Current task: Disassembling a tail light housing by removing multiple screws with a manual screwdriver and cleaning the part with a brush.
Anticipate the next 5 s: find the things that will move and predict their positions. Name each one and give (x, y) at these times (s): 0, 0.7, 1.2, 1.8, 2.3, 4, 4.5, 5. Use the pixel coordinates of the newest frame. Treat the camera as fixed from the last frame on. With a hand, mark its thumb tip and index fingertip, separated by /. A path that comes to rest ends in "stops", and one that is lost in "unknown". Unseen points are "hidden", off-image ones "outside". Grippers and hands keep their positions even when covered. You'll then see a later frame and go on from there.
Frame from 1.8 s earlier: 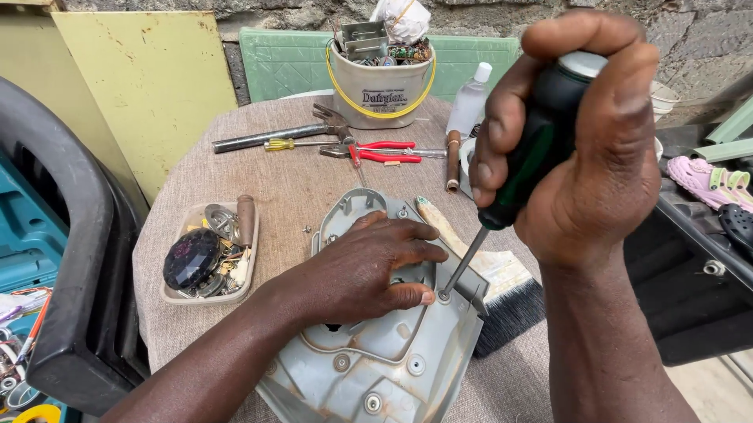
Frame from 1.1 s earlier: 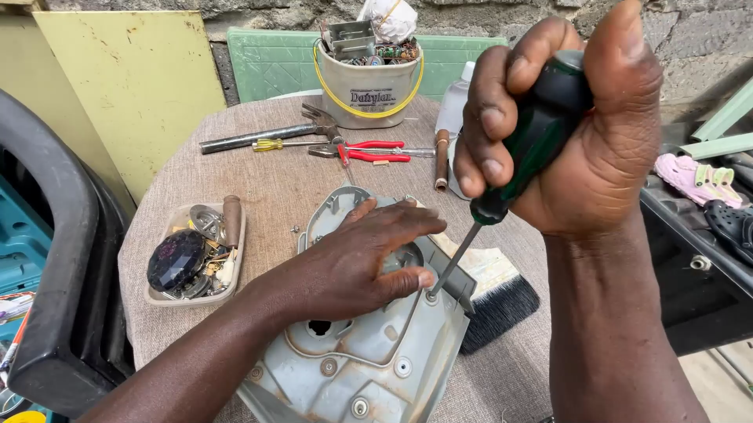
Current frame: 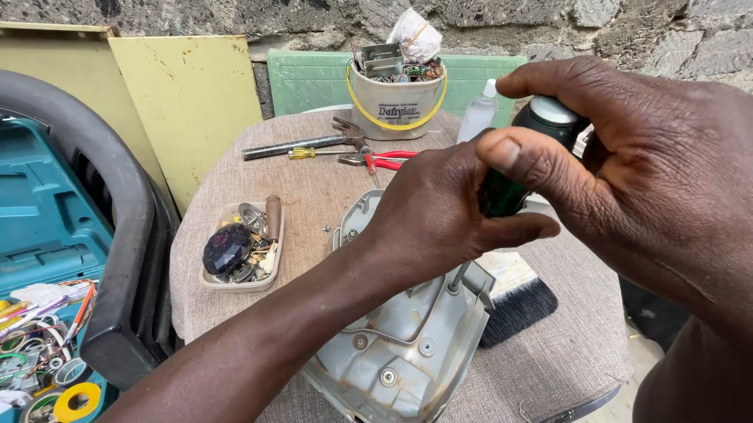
green and black screwdriver: (506, 188) (514, 198) (537, 204) (591, 201) (645, 207) (537, 258) (470, 260) (418, 262)
left hand: (552, 232)/(529, 160) (540, 238)/(544, 194) (480, 290)/(479, 238) (442, 283)/(448, 280) (454, 298)/(453, 289) (381, 260)/(403, 242) (374, 313)/(391, 303) (359, 318)/(382, 305)
right hand: (486, 144)/(517, 81) (518, 181)/(514, 84) (584, 175)/(547, 99) (646, 150)/(670, 56) (738, 135)/outside (575, 154)/(562, 153) unknown

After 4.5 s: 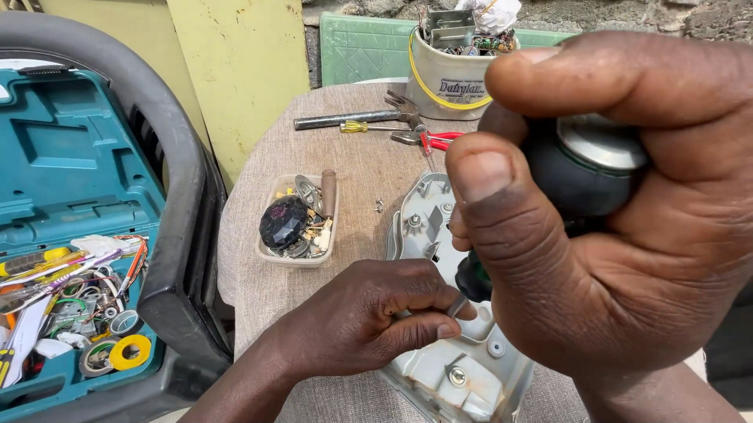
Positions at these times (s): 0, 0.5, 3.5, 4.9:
green and black screwdriver: (555, 274) (486, 267) hidden hidden
left hand: (456, 331)/(469, 318) (433, 332)/(455, 317) (559, 378)/(585, 317) (558, 375)/(507, 275)

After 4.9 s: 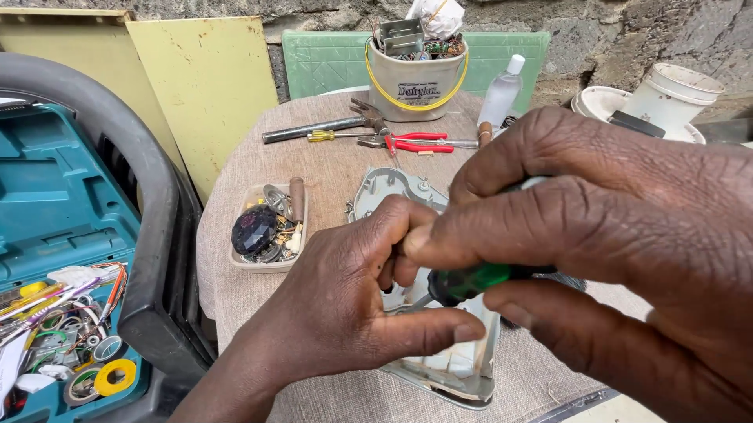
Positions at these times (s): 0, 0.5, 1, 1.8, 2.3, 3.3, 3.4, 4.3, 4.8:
green and black screwdriver: hidden hidden (598, 191) (468, 100) (447, 101) (405, 98) (405, 95) (399, 96) (397, 95)
left hand: (470, 333)/(428, 252) (385, 321)/(409, 313) (393, 327)/(397, 330) (388, 328)/(388, 333) (398, 321)/(396, 321) (366, 252)/(339, 205) (367, 251)/(340, 202) (416, 99)/(423, 79) (427, 108)/(399, 121)

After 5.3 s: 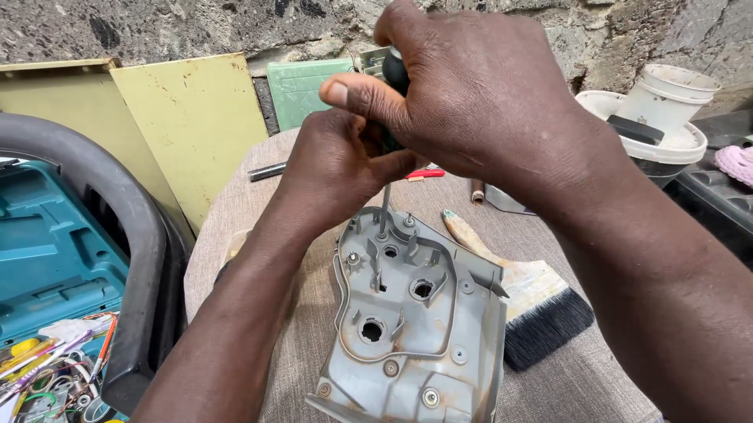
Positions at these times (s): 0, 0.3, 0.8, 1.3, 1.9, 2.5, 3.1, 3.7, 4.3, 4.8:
green and black screwdriver: (389, 141) (392, 142) (408, 131) (498, 102) (513, 113) (516, 119) (515, 122) (507, 127) (504, 130) (497, 131)
left hand: (423, 156)/(368, 161) (429, 154)/(383, 130) (368, 219)/(371, 231) (369, 223)/(368, 233) (370, 238)/(381, 238) (371, 231)/(373, 243) (367, 233)/(369, 243) (369, 231)/(373, 238) (373, 235)/(368, 238) (367, 239)/(373, 240)
right hand: (327, 92)/(391, 44) (375, 86)/(389, 32) (425, 100)/(377, 40) (533, 27)/(542, 7) (543, 35)/(547, 24) (537, 49)/(538, 46) (538, 54)/(539, 49) (529, 60)/(532, 29) (525, 61)/(529, 29) (519, 60)/(520, 32)

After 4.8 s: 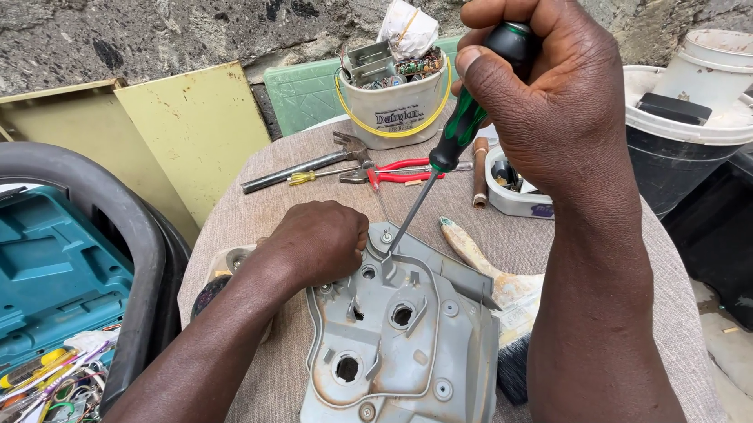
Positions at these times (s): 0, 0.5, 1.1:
green and black screwdriver: (454, 139) (452, 139) (466, 124)
right hand: (470, 54)/(468, 21) (471, 56)/(467, 29) (495, 33)/(504, 13)

